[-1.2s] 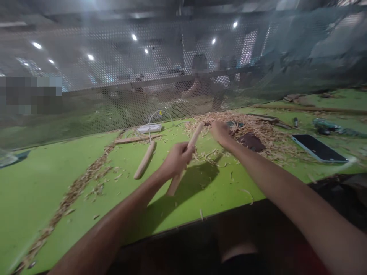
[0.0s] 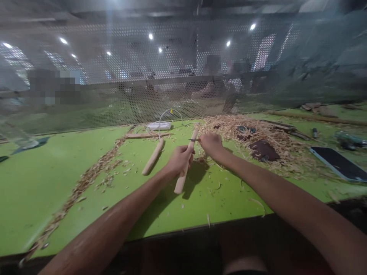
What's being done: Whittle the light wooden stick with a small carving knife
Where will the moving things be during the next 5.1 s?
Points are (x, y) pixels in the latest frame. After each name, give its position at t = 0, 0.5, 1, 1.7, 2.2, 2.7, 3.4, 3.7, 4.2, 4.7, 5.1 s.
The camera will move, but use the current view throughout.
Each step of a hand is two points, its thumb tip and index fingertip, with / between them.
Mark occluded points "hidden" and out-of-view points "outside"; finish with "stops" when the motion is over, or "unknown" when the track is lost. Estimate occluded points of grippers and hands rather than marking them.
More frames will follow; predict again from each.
light wooden stick: (187, 160) (188, 160) (185, 161) (177, 193) (173, 238) (174, 274) outside outside outside outside outside
small carving knife: (197, 140) (199, 138) (200, 134) (206, 140) (188, 164) (194, 171) (202, 183) (199, 175) (201, 161) (184, 195) (187, 186)
left hand: (194, 147)/(195, 155) (195, 148)/(196, 156) (199, 150)/(197, 159) (187, 162)/(191, 171) (181, 191)/(187, 204) (187, 213)/(193, 228) (208, 233)/(209, 262) (205, 224)/(202, 250) (178, 244)/outside (180, 244)/(184, 274) (189, 245)/(187, 267)
right hand: (203, 140)/(204, 142) (206, 137)/(206, 139) (212, 132)/(212, 134) (207, 142)/(205, 150) (194, 158)/(195, 161) unknown

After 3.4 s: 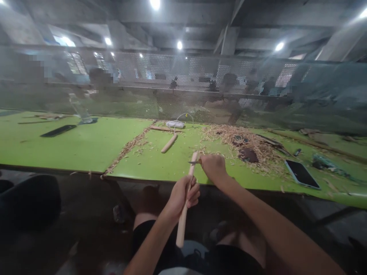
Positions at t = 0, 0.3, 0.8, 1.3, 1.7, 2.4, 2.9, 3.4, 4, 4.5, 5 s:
light wooden stick: (188, 199) (186, 197) (170, 201) (174, 207) (176, 204) (175, 204) (180, 207) (196, 228) (182, 208) (181, 202) (176, 196)
small carving knife: (197, 162) (196, 159) (200, 150) (185, 168) (188, 164) (197, 157) (190, 171) (202, 149) (193, 170) (197, 159) (200, 149)
left hand: (194, 174)/(192, 184) (194, 172)/(190, 183) (179, 177)/(175, 188) (180, 178)/(180, 191) (184, 178)/(181, 190) (182, 179)/(181, 191) (188, 182)/(186, 194) (197, 191)/(194, 204) (190, 183)/(189, 196) (185, 179)/(184, 190) (186, 180)/(183, 191)
right hand: (203, 158)/(203, 162) (202, 156)/(201, 158) (201, 152)/(203, 155) (192, 163)/(191, 167) (194, 159)/(193, 162) (199, 157)/(200, 159) (197, 165)/(197, 168) (211, 150)/(209, 152) (199, 168)/(199, 171) unknown

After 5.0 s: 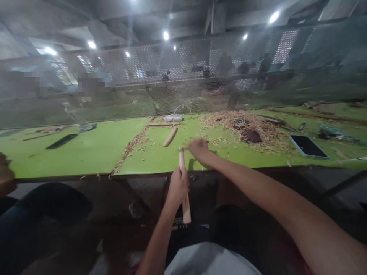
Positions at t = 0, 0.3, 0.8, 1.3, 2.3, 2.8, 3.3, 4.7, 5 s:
light wooden stick: (184, 186) (181, 188) (188, 193) (186, 195) (188, 202) (183, 197) (174, 205) (200, 219) (186, 210)
small carving knife: (202, 138) (203, 133) (191, 162) (193, 161) (195, 160) (191, 154) (202, 135) (211, 136) (205, 156)
left hand: (192, 169)/(191, 179) (187, 167)/(186, 179) (191, 168)/(192, 181) (192, 170)/(192, 183) (193, 173)/(193, 186) (188, 169)/(186, 181) (179, 180)/(180, 196) (201, 194)/(200, 212) (189, 183)/(189, 198)

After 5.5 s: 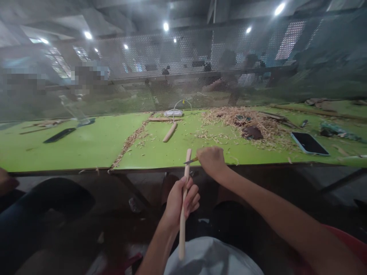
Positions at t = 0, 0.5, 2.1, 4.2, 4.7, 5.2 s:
light wooden stick: (185, 201) (193, 211) (195, 219) (185, 209) (191, 208) (207, 227)
small carving knife: (194, 160) hidden (211, 138) (202, 151) (195, 165) (205, 138)
left hand: (189, 175)/(189, 188) (196, 181)/(194, 196) (197, 189)/(197, 207) (191, 181)/(190, 196) (198, 181)/(194, 195) (205, 198)/(206, 215)

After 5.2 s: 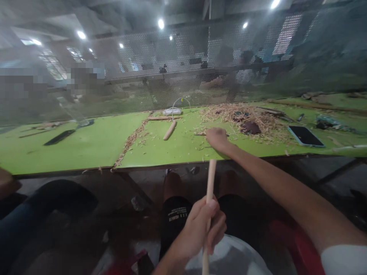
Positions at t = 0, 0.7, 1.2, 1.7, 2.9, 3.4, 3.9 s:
light wooden stick: (208, 217) (193, 204) (186, 200) (196, 214) (190, 194) (184, 191) (191, 206)
small carving knife: (204, 134) hidden hidden hidden hidden hidden (198, 130)
left hand: (206, 190)/(207, 206) (193, 176)/(196, 190) (189, 172)/(189, 186) (195, 183)/(196, 201) (194, 167)/(194, 181) (187, 166)/(187, 178) (192, 176)/(191, 192)

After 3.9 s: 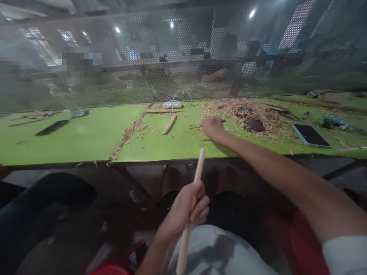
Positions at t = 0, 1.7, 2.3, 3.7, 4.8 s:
light wooden stick: (192, 207) (183, 196) (187, 204) (188, 202) (184, 201)
small carving knife: (200, 126) (185, 137) (196, 155) (205, 143) (211, 131)
right hand: (210, 124)/(209, 127) (200, 131)/(200, 133) (203, 152)/(203, 154) (208, 143)/(208, 146) (213, 133)/(214, 139)

